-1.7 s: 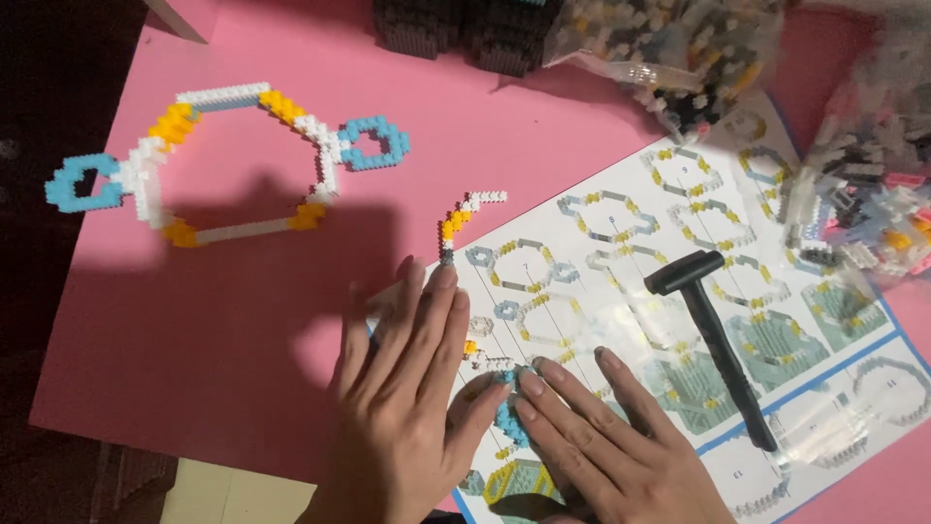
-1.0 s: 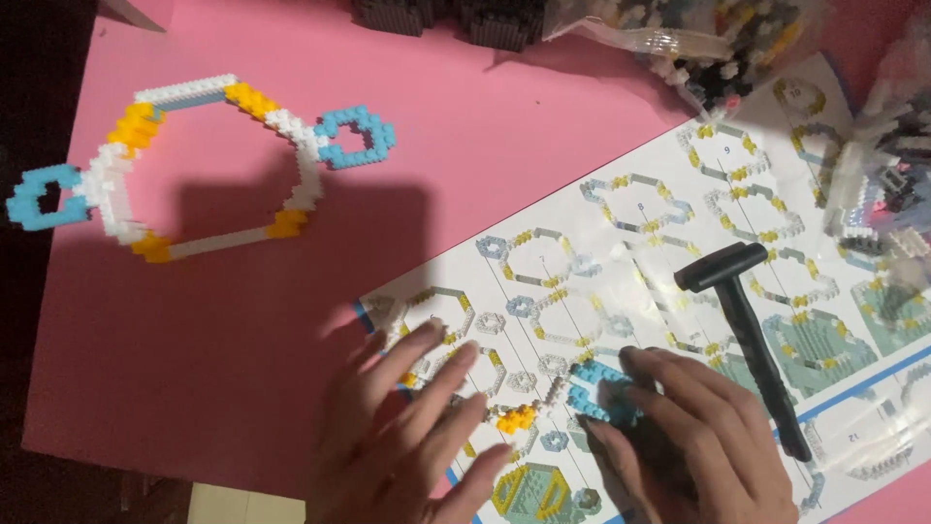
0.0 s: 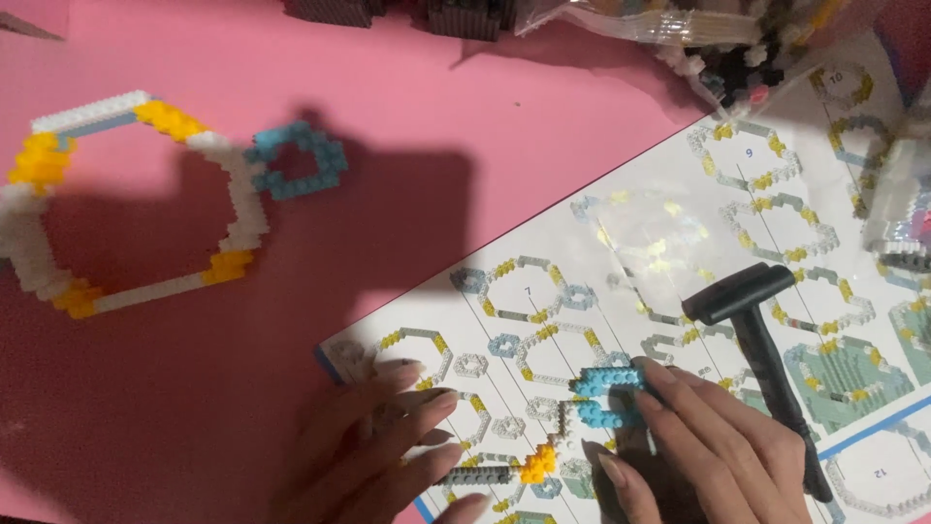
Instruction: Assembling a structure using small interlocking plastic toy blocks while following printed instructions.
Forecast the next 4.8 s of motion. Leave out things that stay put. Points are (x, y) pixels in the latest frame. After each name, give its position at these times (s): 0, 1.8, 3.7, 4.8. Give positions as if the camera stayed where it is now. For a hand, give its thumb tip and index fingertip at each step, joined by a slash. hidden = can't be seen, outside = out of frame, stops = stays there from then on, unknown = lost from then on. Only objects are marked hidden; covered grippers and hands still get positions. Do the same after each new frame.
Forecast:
right hand: (605, 444)/(640, 395) (708, 518)/(702, 489) outside outside

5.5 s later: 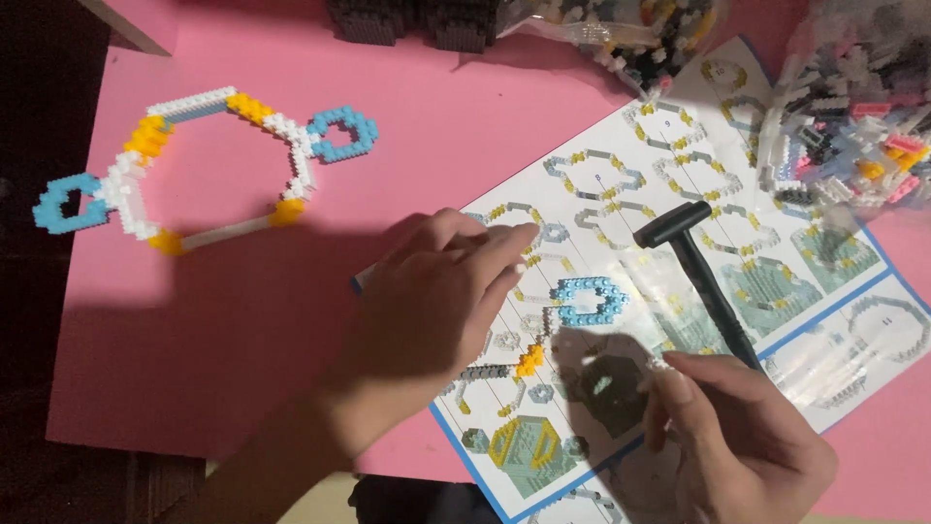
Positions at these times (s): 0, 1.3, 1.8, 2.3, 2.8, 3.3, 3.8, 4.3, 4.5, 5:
partial block arc with one blue loop: (529, 361) (535, 349) (532, 376) (551, 404) (573, 465) (571, 456) (584, 460) stops
small white block: (658, 364) (440, 389) (331, 292) (527, 312) (576, 317) (611, 352) (617, 352) (616, 355) (617, 356) (607, 352)
small white block: (519, 268) (481, 240) stops
left hand: (515, 277)/(536, 234) (431, 394)/(455, 383) (343, 293)/(345, 275) (520, 320)/(523, 321) (562, 319)/(571, 310) (602, 337)/(606, 332) (605, 346)/(606, 338) (606, 353)/(601, 340) (606, 352)/(602, 337) (601, 341)/(598, 335)
right hand: (668, 367)/(672, 358) (579, 329)/(612, 255) (605, 377)/(623, 335) (614, 381)/(601, 368) (638, 375)/(614, 364) (632, 373)/(622, 354) (641, 364)/(630, 356) (639, 355)/(630, 350) (636, 354)/(627, 350) (628, 354)/(623, 349)

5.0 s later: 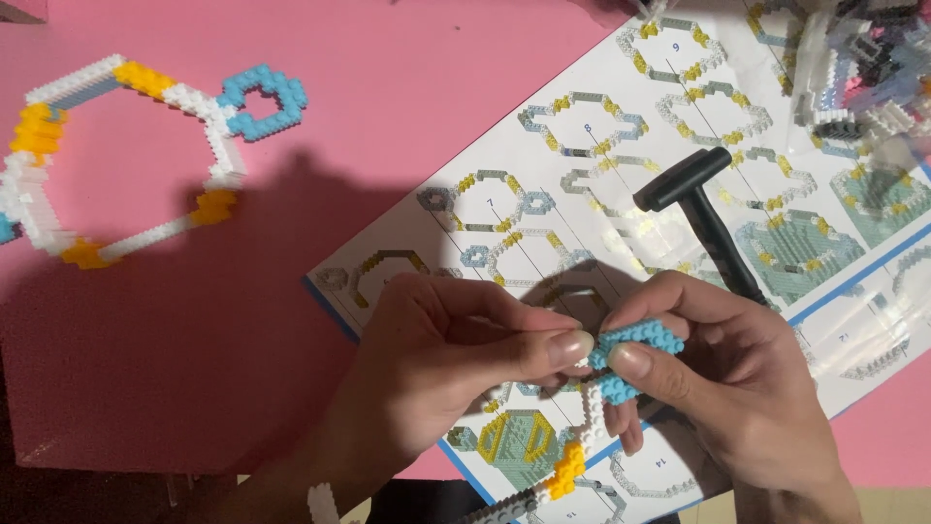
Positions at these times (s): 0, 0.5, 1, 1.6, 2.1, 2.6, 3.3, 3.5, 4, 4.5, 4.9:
partial block arc with one blue loop: (566, 470) (562, 457) (558, 458) (550, 443) (585, 418) (591, 468) (610, 505) outside (593, 482) (587, 488) (599, 490)
small white block: (585, 360) (581, 347) (578, 343) (588, 334) (669, 345) (671, 391) (687, 423) (698, 456) (666, 410) (635, 400) (641, 401)
small white block: (439, 220) (439, 220) (439, 220) (439, 220) (439, 220) (439, 220) (439, 220) (439, 220) (459, 223) (501, 345) (525, 350)
left hand: (575, 349)/(576, 336) (568, 335)/(556, 341) (553, 333)/(544, 334) (585, 337)/(574, 307) (427, 397)/(477, 359) (452, 452)/(488, 443) (379, 441)/(456, 428) (405, 309)/(392, 285) (426, 258)/(442, 255) (511, 375)/(509, 334) (539, 376)/(540, 344)
right hand: (614, 352)/(609, 342) (609, 339)/(600, 328) (600, 338)/(594, 328) (614, 337)/(606, 324) (713, 353)/(688, 340) (653, 399)/(640, 392) (673, 438)/(663, 456) (681, 477)/(668, 482) (668, 439)/(656, 411) (647, 422)/(628, 393) (653, 409)/(639, 393)

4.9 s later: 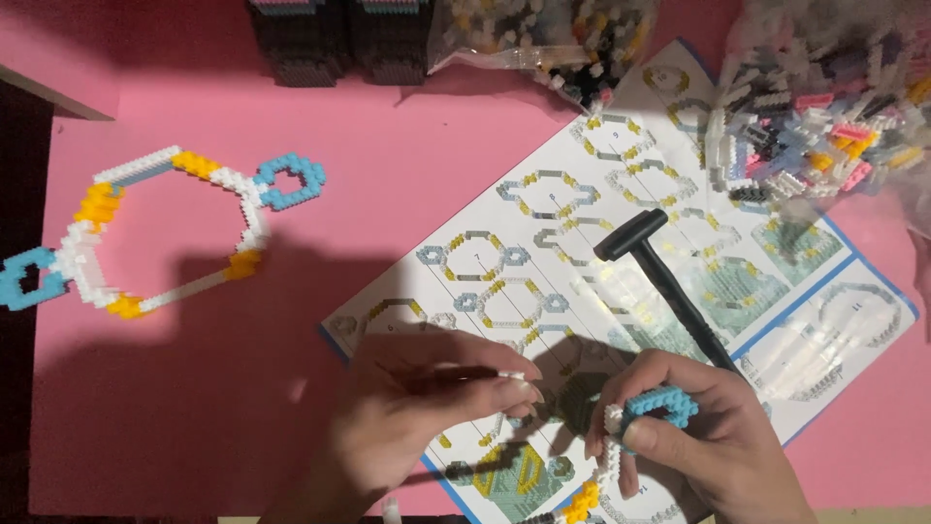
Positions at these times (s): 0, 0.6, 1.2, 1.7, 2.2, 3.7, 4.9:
partial block arc with one blue loop: (583, 501) (591, 504) (591, 480) (634, 474) (633, 469) (552, 493) (565, 485)
small white block: (614, 418) (591, 474) (607, 448) (630, 470) (636, 442) (546, 444) (565, 387)
small white block: (512, 377) (556, 445) (531, 414) (510, 422) (481, 397) (539, 374) (548, 378)
left hand: (524, 392)/(524, 366) (559, 460)/(553, 433) (526, 419)/(531, 405) (513, 435)/(501, 416) (490, 410)/(490, 385) (533, 380)/(536, 364) (535, 376)/(539, 359)
right hand: (622, 422)/(612, 412) (603, 488)/(593, 463) (624, 449)/(599, 428) (650, 448)/(633, 439) (651, 426)/(640, 416) (550, 461)/(547, 430) (576, 384)/(587, 395)

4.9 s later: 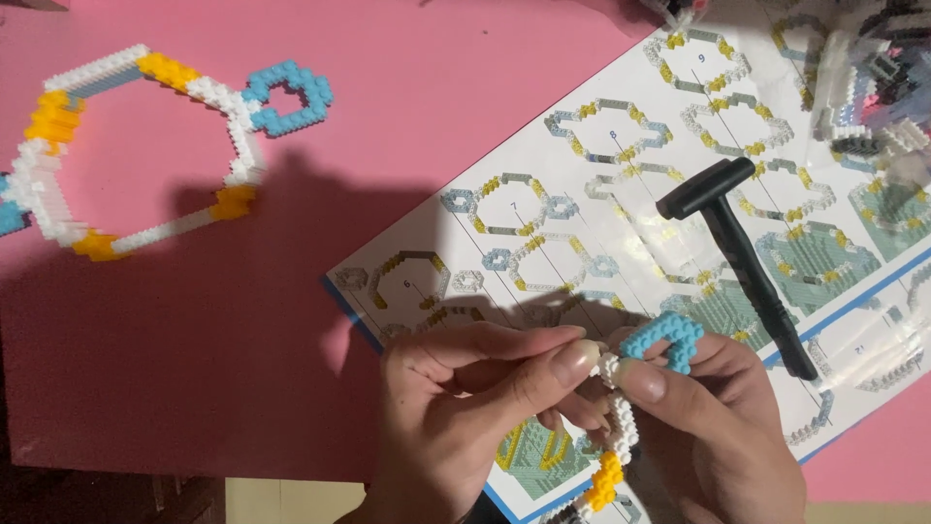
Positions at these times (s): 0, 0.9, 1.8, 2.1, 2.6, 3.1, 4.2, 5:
partial block arc with one blue loop: (605, 480) (610, 477) (604, 467) (598, 467) (628, 439) (586, 438) (603, 475) (551, 400)
small white block: (611, 368) (611, 362) (607, 355) (604, 357) (662, 342) (630, 357) (642, 376) (608, 321)
left hand: (587, 361)/(591, 340) (582, 353)/(577, 339) (581, 349)/(571, 334) (587, 351)/(577, 333) (448, 413)/(528, 409) (378, 365)/(440, 370) (410, 410)/(447, 321) (457, 378)/(353, 259)
right hand: (625, 366)/(638, 381) (624, 364)/(642, 399) (621, 360)/(617, 363) (614, 356)/(611, 363) (676, 367)/(690, 361) (747, 352)/(701, 352) (728, 418)/(728, 380) (899, 362)/(885, 373)

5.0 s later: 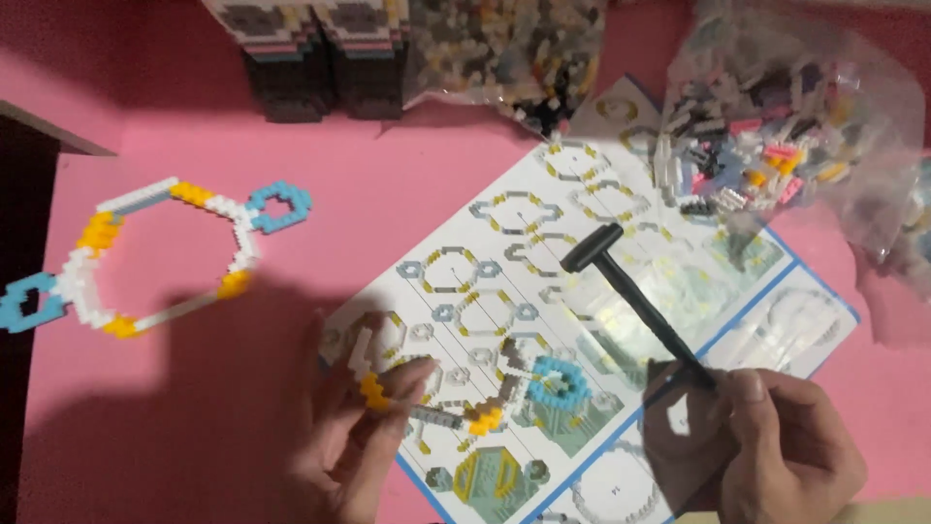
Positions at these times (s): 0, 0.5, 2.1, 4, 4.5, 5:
partial block arc with one blue loop: (483, 421) (464, 399) (469, 402) hidden hidden (534, 416)
small white block: (521, 354) (506, 341) hidden hidden hidden (551, 342)
left hand: (407, 407)/(327, 321) (425, 413)/(348, 338) (343, 404)/(370, 393) unknown
right hand: (748, 370)/(743, 381) (738, 379)/(729, 393) (848, 409)/(805, 430) outside (928, 398)/(925, 397) outside

